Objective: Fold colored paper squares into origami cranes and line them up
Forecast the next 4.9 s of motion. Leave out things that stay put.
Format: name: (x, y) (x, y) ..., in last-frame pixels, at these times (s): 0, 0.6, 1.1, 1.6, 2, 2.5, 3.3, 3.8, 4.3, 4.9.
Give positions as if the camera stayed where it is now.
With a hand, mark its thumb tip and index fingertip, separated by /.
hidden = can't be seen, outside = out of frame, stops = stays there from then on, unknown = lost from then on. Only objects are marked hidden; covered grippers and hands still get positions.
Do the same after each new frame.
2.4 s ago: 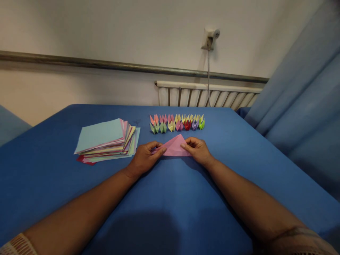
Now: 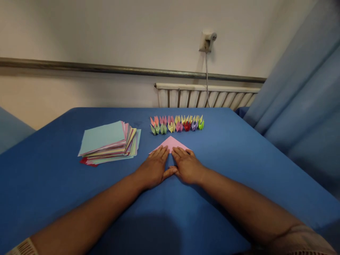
pink paper square: (171, 145) (172, 145) (170, 146) (168, 146) (171, 146) (169, 146) (171, 146) (166, 148) (174, 157) (174, 160)
left hand: (177, 172)/(171, 151) (176, 173)/(171, 153) (175, 173)/(169, 154) (190, 153)/(185, 141) (174, 155)/(168, 142) (174, 174)/(169, 153) (164, 161)/(165, 155) (160, 157)/(163, 148) (158, 157)/(162, 156) (163, 163)/(169, 161)
right hand: (171, 167)/(171, 152) (184, 149)/(185, 141) (170, 152)/(175, 141) (171, 157)/(172, 143) (172, 153)/(176, 141) (172, 152)/(176, 141) (182, 144)/(181, 138) (169, 161)/(163, 157) (179, 144)/(179, 134) (181, 151)/(176, 146)

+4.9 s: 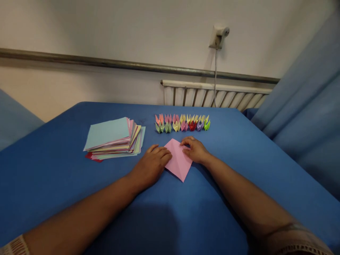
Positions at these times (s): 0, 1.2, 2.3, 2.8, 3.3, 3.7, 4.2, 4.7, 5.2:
pink paper square: (178, 159) (179, 147) (172, 149) (172, 147) (171, 144) (172, 144) stops
left hand: (167, 162)/(173, 160) (169, 159)/(176, 154) (166, 149)/(166, 151) (166, 150)/(166, 148) (162, 148)/(161, 143) (161, 148)/(164, 138) (174, 164)/(166, 146) (178, 171)/(176, 150) (177, 172)/(177, 152)
right hand: (185, 150)/(180, 145) (187, 150)/(190, 143) (178, 149)/(179, 152) (180, 144)/(183, 151) (177, 152)/(174, 143) (168, 167)/(167, 150) (170, 166)/(170, 148) (175, 160)/(181, 145) (163, 155)/(167, 141)

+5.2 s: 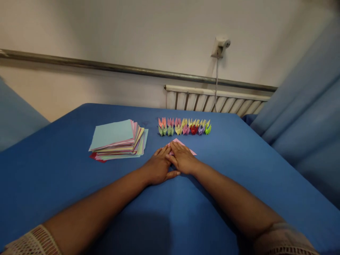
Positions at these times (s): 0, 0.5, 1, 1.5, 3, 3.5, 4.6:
pink paper square: (177, 146) (176, 147) (177, 147) (175, 147) (171, 141) (168, 144) (173, 150)
left hand: (179, 175)/(180, 155) (175, 172)/(174, 151) (175, 170)/(163, 150) (176, 170)/(169, 151) (165, 146)/(164, 145) (166, 143)/(166, 139) (165, 151)/(169, 137)
right hand: (166, 157)/(170, 144) (184, 151)/(187, 141) (201, 144)/(197, 138) (182, 151)/(184, 144) (184, 143)/(188, 132) (180, 147)/(182, 135) (187, 148)/(183, 143)

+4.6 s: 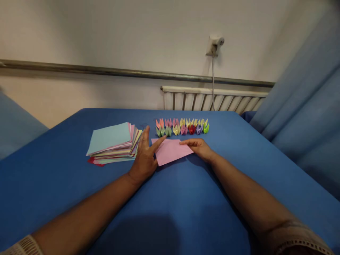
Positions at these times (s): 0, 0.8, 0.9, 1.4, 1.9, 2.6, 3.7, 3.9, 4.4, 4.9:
left hand: (163, 153)/(166, 138) (166, 154)/(166, 157) (166, 154)/(163, 160) (166, 157)/(160, 160) (171, 166)/(179, 160) (167, 159)/(167, 156) (164, 147)/(163, 148) (164, 147)/(162, 151) (164, 147)/(163, 148) (163, 146)/(160, 147)
right hand: (185, 149)/(181, 144) (184, 150)/(190, 153) (184, 149)/(190, 153) (185, 151)/(191, 153) (181, 157)/(185, 158) (179, 155)/(184, 142) (180, 151)/(184, 149) (180, 151)/(185, 149) (182, 145)/(184, 146) (183, 142)/(185, 144)

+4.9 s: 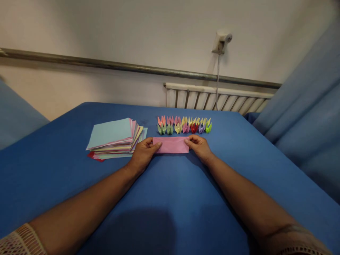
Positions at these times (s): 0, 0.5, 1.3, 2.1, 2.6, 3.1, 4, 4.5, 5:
pink paper square: (171, 145) (172, 145) (173, 148) (173, 148) (173, 148) (172, 154) stops
left hand: (164, 144)/(161, 144) (163, 143)/(160, 145) (165, 144)/(161, 147) (164, 145)/(158, 149) (163, 144)/(159, 149) (164, 151)/(169, 140) (176, 175)/(182, 160) (158, 173)/(157, 166) (174, 185)/(172, 161)
right hand: (185, 141)/(186, 143) (186, 140)/(189, 145) (186, 141)/(187, 144) (186, 141)/(187, 143) (185, 141)/(187, 144) (184, 150)/(186, 151) (181, 161)/(176, 156) (178, 171)/(174, 160) (191, 164)/(188, 161)

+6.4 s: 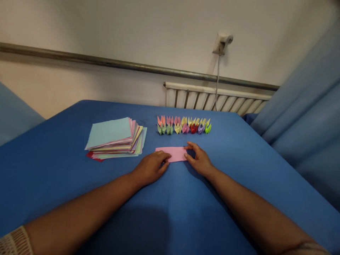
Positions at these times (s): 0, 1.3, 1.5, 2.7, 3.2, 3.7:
left hand: (168, 164)/(172, 157) (170, 161)/(173, 153) (169, 159)/(171, 143) (165, 164)/(171, 157) (165, 159)/(168, 158) (164, 157)/(162, 144)
right hand: (185, 154)/(187, 142) (185, 149)/(183, 146) (185, 148)/(183, 149) (186, 164)/(179, 157) (184, 156)/(182, 153) (181, 158)/(180, 145)

